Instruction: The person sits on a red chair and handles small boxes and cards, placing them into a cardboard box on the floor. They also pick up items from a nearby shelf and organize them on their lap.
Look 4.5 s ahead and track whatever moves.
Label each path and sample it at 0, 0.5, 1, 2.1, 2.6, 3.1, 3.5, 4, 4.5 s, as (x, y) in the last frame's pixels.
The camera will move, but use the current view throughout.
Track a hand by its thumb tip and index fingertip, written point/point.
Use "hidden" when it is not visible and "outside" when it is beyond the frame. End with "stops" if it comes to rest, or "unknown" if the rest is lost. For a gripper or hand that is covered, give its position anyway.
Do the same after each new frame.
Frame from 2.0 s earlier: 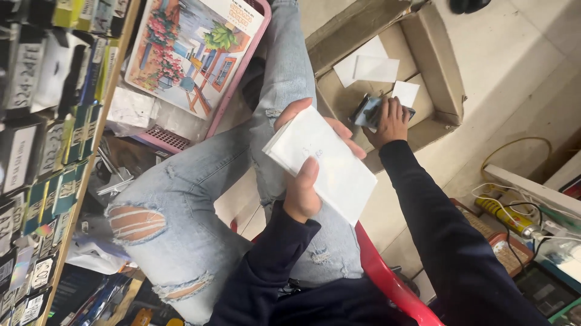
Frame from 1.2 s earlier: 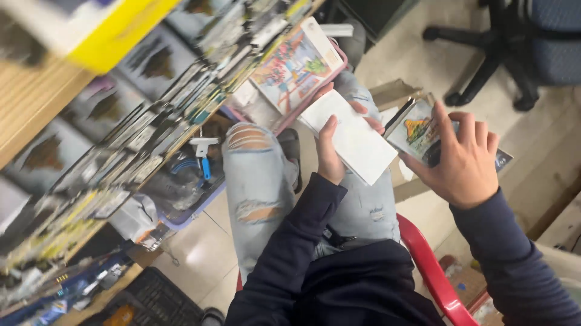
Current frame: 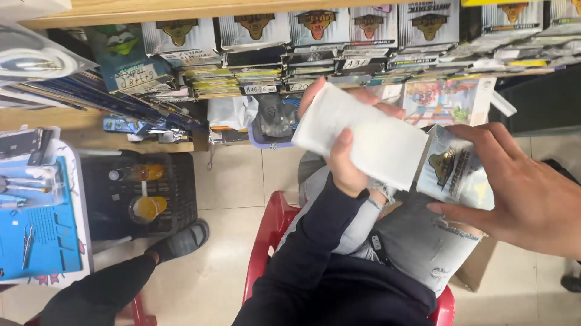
stack of white paper sleeves with handwriting: (361, 136) (365, 177) (313, 178) (337, 159) hidden hidden hidden hidden hidden
silver and black screen protector box: (458, 170) (441, 162) (378, 156) (376, 162) (370, 162) (384, 173) (390, 187) (299, 155) (156, 148)
left hand: (351, 129)/(322, 85) (368, 188)/(305, 149) (326, 182)/(270, 152) (309, 162)/(298, 106) (323, 152)/(324, 113) (355, 159)/(356, 122) (377, 179)/(364, 136) (258, 177)/(254, 156) (130, 192)/(132, 176)
right hand: (438, 209)/(453, 130) (431, 206)/(418, 131) (373, 205)/(349, 133) (372, 209)/(367, 136) (351, 204)/(356, 127) (363, 209)/(378, 140) (371, 219)/(384, 150) (369, 193)/(389, 138) (399, 184)/(408, 161)

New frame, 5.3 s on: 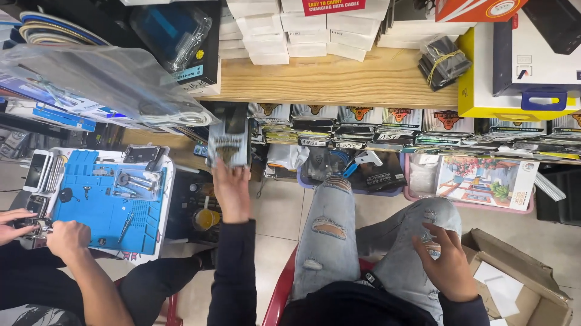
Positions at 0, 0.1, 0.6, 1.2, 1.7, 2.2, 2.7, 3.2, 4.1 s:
silver and black screen protector box: (229, 136) (229, 128) (231, 114) stops
silver and black screen protector box: (270, 112) (270, 112) (270, 112) (271, 114) (256, 142) (319, 240) (434, 245) (462, 251) (472, 292)
left hand: (217, 160)/(223, 153) (213, 148)/(222, 139) (217, 131)/(237, 140) (266, 111)/(288, 129) (245, 168)/(246, 158) (295, 231)/(293, 229) (457, 258)/(418, 199) (457, 274)/(467, 218) (456, 298)/(519, 290)
right hand: (414, 242)/(422, 226) (411, 242)/(418, 225) (410, 244)/(418, 228) (413, 246)/(419, 233) (408, 247)/(414, 232) (396, 245)/(383, 229) (444, 262)/(441, 248) (496, 307)/(519, 288) (499, 325)/(513, 314)

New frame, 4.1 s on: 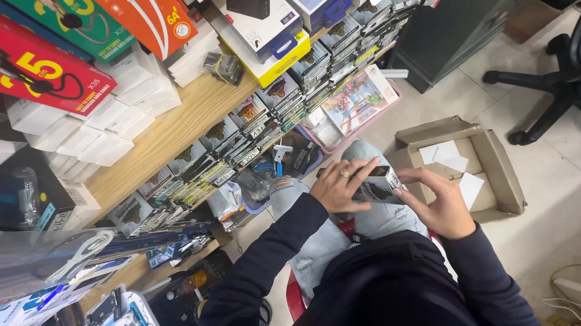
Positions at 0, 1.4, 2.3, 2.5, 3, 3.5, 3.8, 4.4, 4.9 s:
silver and black screen protector box: (374, 184) (422, 187) (423, 191) (415, 199) (397, 210) (371, 227) (387, 232) (403, 219) (400, 234)
stack of plain white paper sleeves: hidden hidden hidden hidden hidden (412, 211) (425, 208) (439, 170) (388, 212)
left hand: (372, 197)/(380, 160) (399, 210)/(439, 156) (406, 220)/(427, 165) (401, 225)/(410, 171) (391, 202)/(378, 190) (419, 224)/(422, 198) (400, 246)/(419, 200) (406, 246)/(402, 200) (371, 206)/(377, 203)
right hand: (396, 189)/(394, 176) (452, 190)/(442, 182) (445, 192)/(444, 177) (436, 183)/(418, 176) (418, 185)/(397, 185) (429, 194)/(401, 196) (438, 192)/(418, 190) (462, 159)/(439, 155) (394, 196)/(386, 184)

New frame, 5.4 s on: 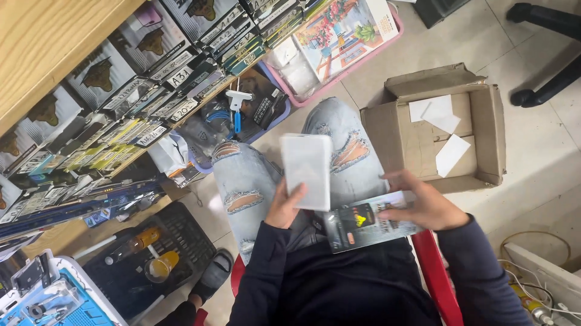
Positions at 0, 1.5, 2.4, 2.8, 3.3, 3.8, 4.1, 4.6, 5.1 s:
silver and black screen protector box: (372, 222) (439, 187) stops
stack of plain white paper sleeves: (306, 172) (297, 171) (279, 212) (276, 209) (281, 202) (295, 215) (296, 215) (300, 219) (300, 219)
single white paper sleeve: hidden hidden (300, 200) (298, 193) (301, 194) (309, 200) (307, 197) (311, 199) (312, 204)
left hand: (305, 185)/(306, 171) (308, 187)/(299, 164) (285, 210)/(272, 190) (278, 210)/(269, 192) (273, 204)/(282, 188) (307, 220)/(304, 201) (315, 221)/(305, 202) (319, 225)/(310, 208) (322, 229)/(311, 208)
right hand: (380, 219)/(381, 176) (379, 111)/(372, 103) (307, 178)/(310, 154) (318, 166)/(318, 150) (321, 172)/(319, 162) (330, 154)/(328, 162) (319, 155)/(318, 155) (324, 150)/(318, 153) (318, 161)/(319, 164)

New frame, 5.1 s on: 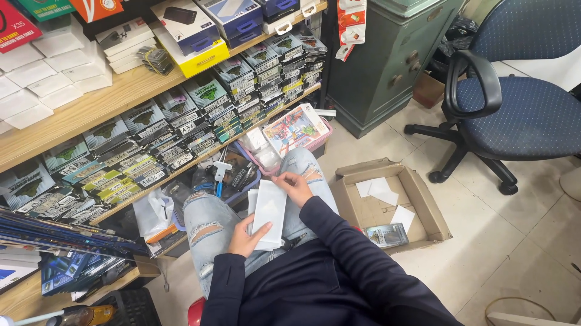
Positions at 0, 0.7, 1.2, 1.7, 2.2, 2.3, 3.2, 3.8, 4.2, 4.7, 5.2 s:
stack of plain white paper sleeves: (260, 221) (264, 226) (261, 227) (261, 229) (257, 227) (257, 227) (243, 220) (250, 223) stops
single white paper sleeve: (270, 212) (272, 210) (267, 209) (254, 206) (248, 203) (248, 202) (230, 200) (238, 201) (241, 202) (237, 200) (242, 201)
black screen protector with gold logo: hidden (280, 176) (295, 169) (274, 193) (266, 195) (265, 195) (246, 186) (255, 189) (259, 192) (254, 188) (260, 189)
left hand: (275, 224)/(269, 217) (272, 224)/(268, 218) (263, 215)/(260, 214) (256, 213)/(263, 214) (256, 214)/(259, 215) (255, 214)/(258, 215) (240, 207)/(243, 209) (249, 209)/(253, 215) stops
right hand: (273, 179)/(274, 183) (283, 168)/(281, 168) (309, 149)/(308, 147) (277, 170)/(275, 172) (268, 177)/(275, 155) (267, 178)/(275, 154) (254, 216)/(244, 211) (265, 184)/(256, 188) (272, 177)/(268, 162) (253, 210)/(242, 197) (261, 195)/(254, 194)

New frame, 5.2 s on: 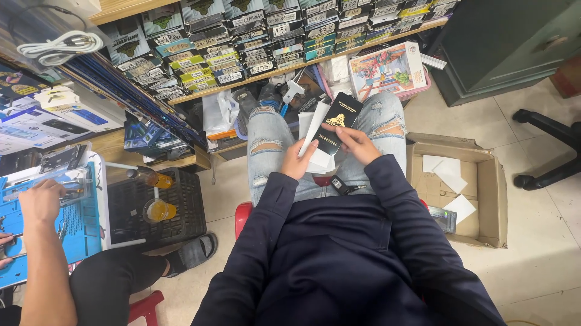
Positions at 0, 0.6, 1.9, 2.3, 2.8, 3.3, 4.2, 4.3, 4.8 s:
single white paper sleeve: (314, 129) (318, 130) (313, 130) (299, 126) (300, 125) (309, 127) (310, 127) (310, 128) (318, 130)
black screen protector with gold logo: (338, 122) (340, 128) (337, 124) (323, 116) (324, 114) (333, 120) (335, 120) (335, 120) (342, 129)
left hand: (319, 141)/(319, 148) (322, 142)/(323, 149) (319, 142)/(317, 139) (309, 134)/(306, 131) (308, 135)/(305, 131) (315, 139)/(313, 136) (314, 139)/(316, 142) (315, 139)/(317, 143) (322, 143)/(322, 146)
right hand: (337, 129)/(329, 126) (348, 116)/(353, 94) (352, 116)/(358, 96) (330, 136)/(325, 115) (325, 147)/(315, 141) (348, 118)/(339, 110) (325, 151)/(314, 134) (326, 150)/(315, 134) (349, 118)/(351, 97)

